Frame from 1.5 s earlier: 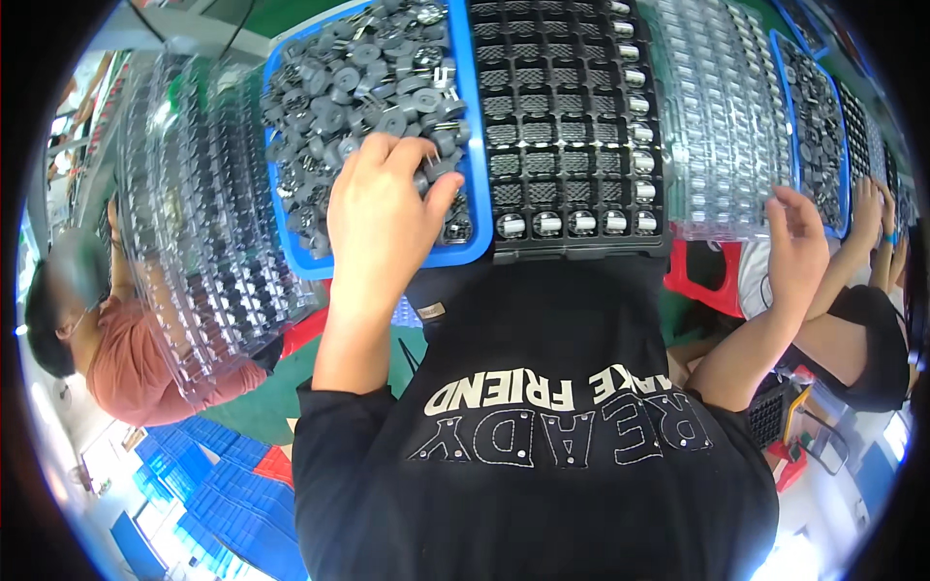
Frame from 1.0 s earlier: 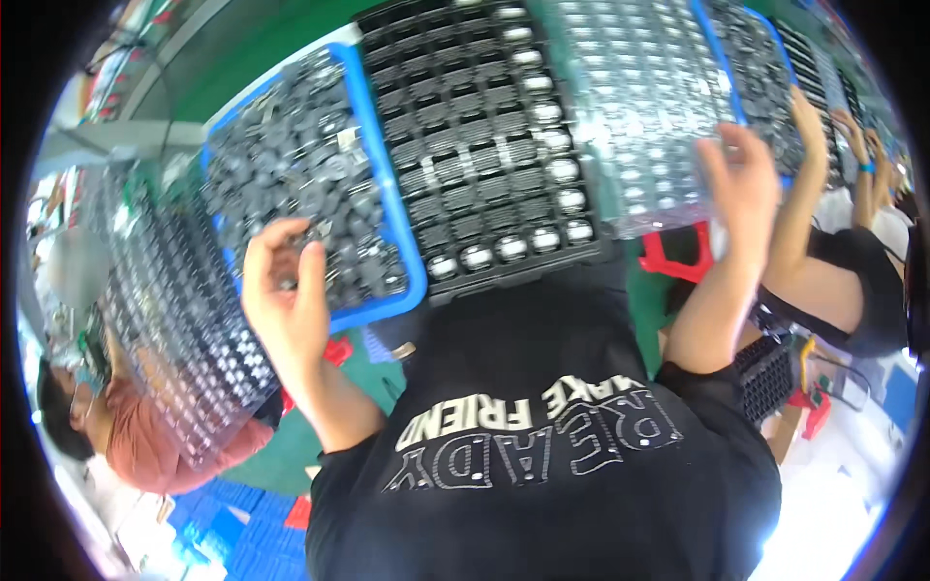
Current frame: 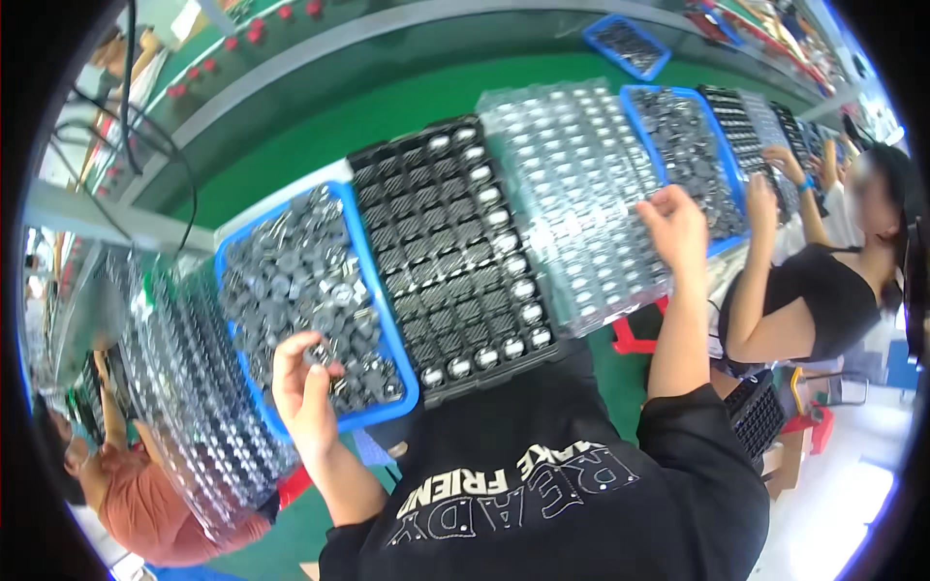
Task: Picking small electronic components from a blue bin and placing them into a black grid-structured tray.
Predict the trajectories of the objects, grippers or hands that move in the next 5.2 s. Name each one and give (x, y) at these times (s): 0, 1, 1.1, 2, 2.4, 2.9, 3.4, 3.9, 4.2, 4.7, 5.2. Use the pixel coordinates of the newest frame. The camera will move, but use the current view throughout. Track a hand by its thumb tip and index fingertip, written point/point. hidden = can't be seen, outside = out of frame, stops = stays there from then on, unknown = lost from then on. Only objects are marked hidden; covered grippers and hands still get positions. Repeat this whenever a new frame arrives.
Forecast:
gray round cap with metal prongs: (320, 353) (364, 325) (378, 321) (415, 315) (418, 332) (422, 349) stops
small silver cylinder: hidden hidden (612, 182) (431, 312) (426, 331) (422, 349) stops
gray round cap with metal prongs: hidden hidden hidden hidden hidden hidden (308, 355) (373, 317) (411, 324) (409, 333) (423, 340)
small silver cylinder: hidden hidden hidden hidden hidden hidden hidden (589, 155) (467, 300) (423, 331) (434, 338)
left hand: (321, 364)/(312, 334) (352, 348)/(347, 301) (361, 341)/(361, 294) (413, 343)/(402, 303) (336, 370)/(310, 348) (299, 368)/(286, 344) (305, 367)/(289, 332) (336, 338)/(361, 292) (402, 348)/(386, 305) (404, 359)/(381, 337) (427, 357)/(416, 356)
right hand: (645, 207)/(659, 206) (642, 183)/(638, 171) (611, 191)/(607, 179) (428, 334)/(429, 310) (445, 348)/(441, 344) (571, 217)/(576, 194) (611, 136)/(619, 134) (587, 150)/(581, 138) (463, 327)/(456, 291) (413, 361)/(413, 319) (435, 354)/(444, 324)

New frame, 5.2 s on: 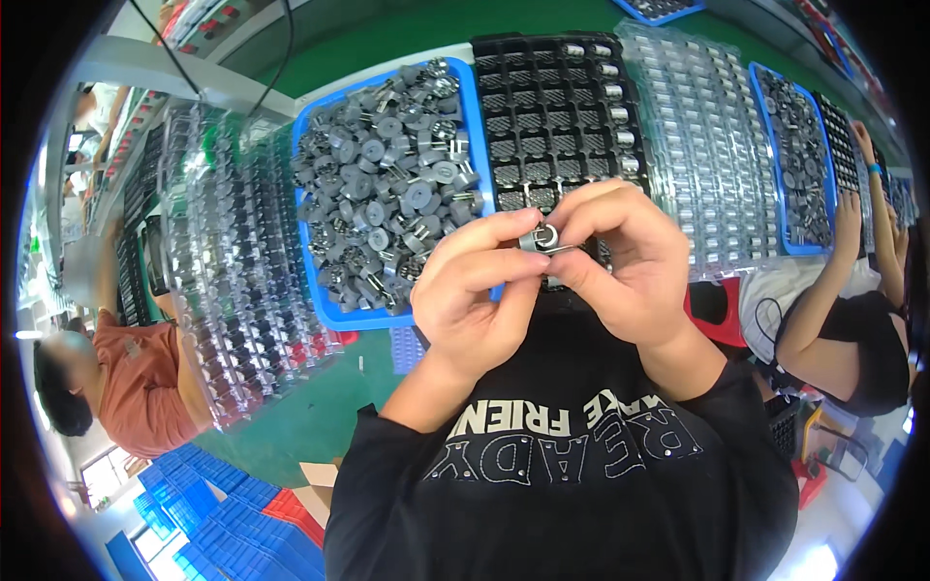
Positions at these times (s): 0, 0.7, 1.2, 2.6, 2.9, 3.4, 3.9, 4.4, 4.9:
small blue tray: (658, 9) (658, 9) outside (267, 277) (475, 100) outside outside outside hidden
left hand: (536, 258)/(533, 251) (408, 255)/(392, 229) (357, 290)/(345, 269) (430, 243)/(344, 194) (458, 255)/(385, 199) (461, 283)/(408, 228) (308, 258)/(289, 238) (325, 265)/(305, 239) (308, 275)/(304, 257)
right hand: (558, 252)/(576, 221) (566, 257)/(565, 249) (642, 2)/(653, 11) (323, 112)/(345, 78) (579, 0)/(591, 5) outside outside outside outside

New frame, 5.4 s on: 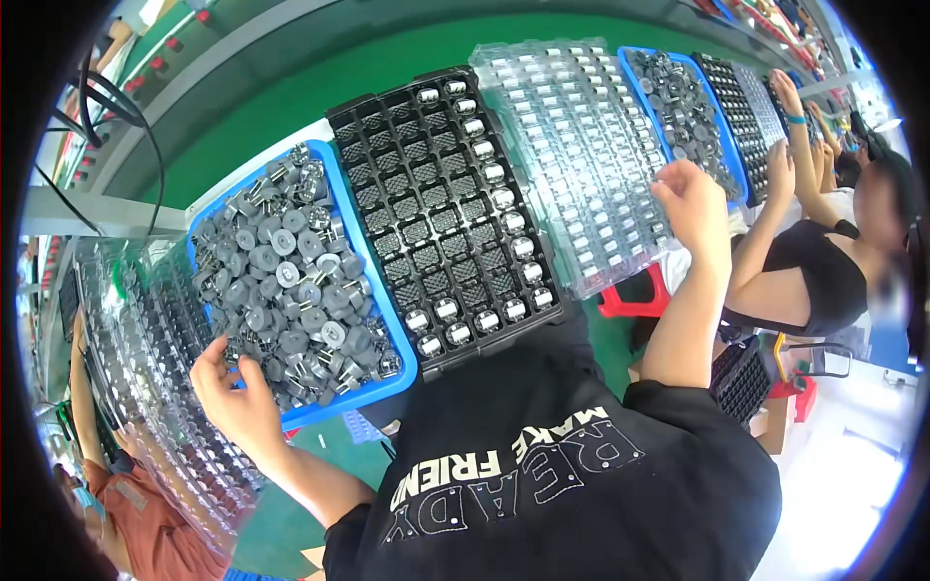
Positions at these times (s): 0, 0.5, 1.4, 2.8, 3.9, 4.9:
gray round cap with metal prongs: hidden (279, 349) (412, 320) (494, 284) stops
small silver cylinder: hidden hidden (456, 316) (494, 284) stops
gray round cap with metal prongs: hidden hidden hidden hidden (324, 316) (411, 321)
left hand: (237, 365)/(222, 341) (282, 360)/(245, 304) (405, 339)/(387, 278) (334, 272)/(317, 241) (312, 333)/(303, 290) (401, 365)/(387, 298)
right hand: (656, 189)/(664, 172) (665, 218)/(665, 211) (467, 324)/(462, 291) (522, 277)/(521, 274) (669, 235)/(665, 227) (419, 365)/(425, 318)

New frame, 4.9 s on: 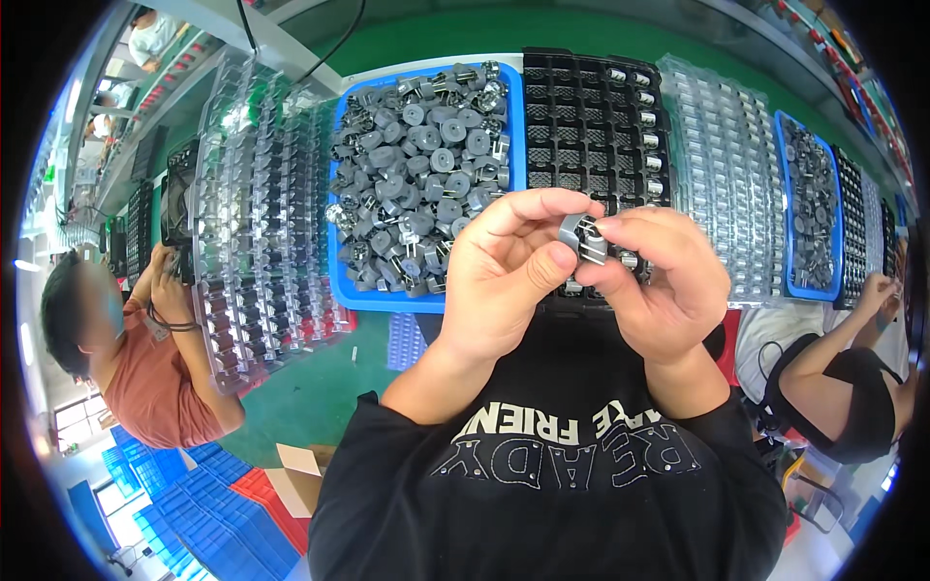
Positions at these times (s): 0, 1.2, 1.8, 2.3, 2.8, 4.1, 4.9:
gray round cap with metal prongs: (575, 234) (628, 235) stops
small silver cylinder: (593, 244) (628, 235) stops
gray round cap with metal prongs: hidden hidden (438, 199) (530, 204) (584, 216) (577, 237) (566, 261)
small silver cylinder: hidden hidden hidden hidden (628, 227) (595, 247) (583, 270)
left hand: (568, 256)/(575, 198) (476, 174)/(474, 155) (428, 198)/(429, 176) (516, 218)/(533, 165) (585, 232)/(590, 188) (569, 250)/(586, 203) (565, 278)/(574, 231)
right hand: (575, 269)/(609, 225) (664, 254)/(666, 232) (777, 294)/(783, 292) (782, 301)/(782, 294) (669, 204)/(634, 205) (582, 273)/(599, 230) (577, 277)/(588, 246)

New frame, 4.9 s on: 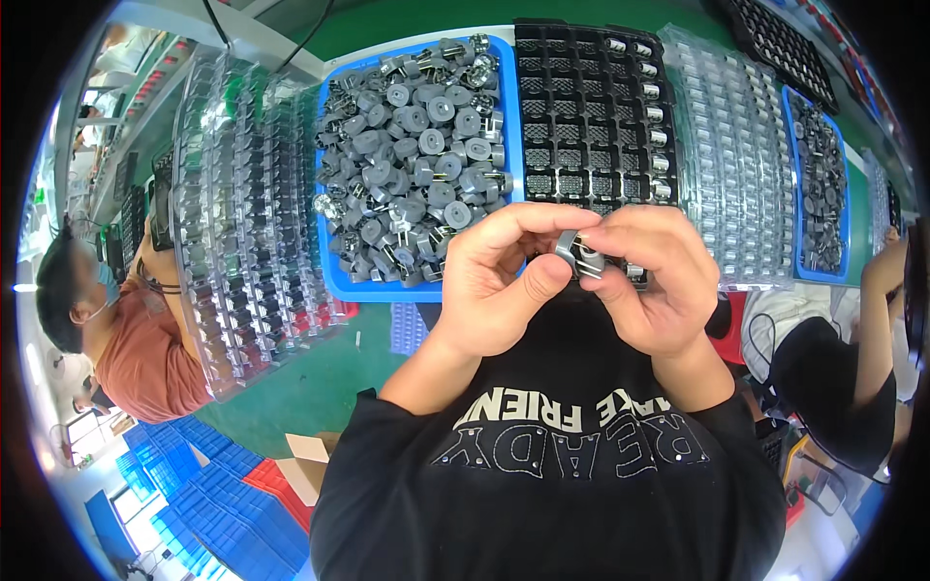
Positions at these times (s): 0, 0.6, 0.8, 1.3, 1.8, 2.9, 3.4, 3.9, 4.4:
gray round cap with metal prongs: (570, 248) (658, 200) (648, 195) (630, 185) stops
small silver cylinder: (589, 259) (662, 203) (650, 197) (630, 185) stops
gray round cap with metal prongs: hidden hidden hidden hidden (422, 195) (543, 192) (549, 206) (619, 144) (628, 132)
small silver cylinder: hidden hidden hidden hidden hidden (606, 204) (570, 216) (625, 147) (628, 132)
left hand: (569, 268)/(578, 214) (536, 232)/(535, 175) (482, 183)/(479, 144) (466, 203)/(462, 166) (425, 206)/(418, 163) (511, 202)/(510, 164) (548, 239)/(524, 172) (506, 172)/(505, 129) (461, 138)/(459, 106)
right hand: (582, 265)/(593, 232) (666, 221)/(675, 217) (672, 202)/(678, 198) (713, 167)/(720, 146) (757, 111)/(763, 112) (596, 228)/(612, 176) (561, 245)/(584, 192) (637, 157)/(639, 148) (659, 124)/(662, 112)

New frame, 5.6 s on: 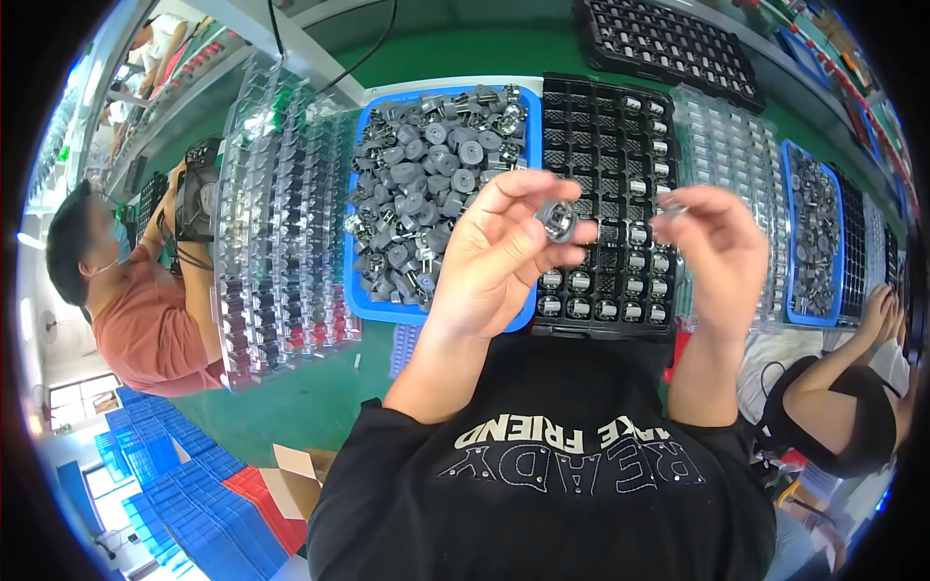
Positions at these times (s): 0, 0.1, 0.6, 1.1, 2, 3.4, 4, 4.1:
gray round cap with metal prongs: (557, 219) (577, 214) (585, 237) (571, 253) (639, 122) stops
small silver cylinder: (670, 212) (643, 235) (602, 245) (587, 258) (639, 122) stops
left hand: (524, 213)/(545, 178) (561, 224)/(570, 175) (584, 263)/(579, 200) (572, 276)/(569, 219) (473, 175)/(473, 148) (531, 232)/(574, 213) (562, 260)/(582, 232) (575, 254)/(580, 225)
right hand: (682, 214)/(681, 189) (643, 246)/(652, 213) (596, 261)/(617, 231) (582, 275)/(603, 241) (672, 115)/(675, 109) (590, 271)/(606, 236) (571, 281)/(585, 249) (581, 266)/(598, 240)

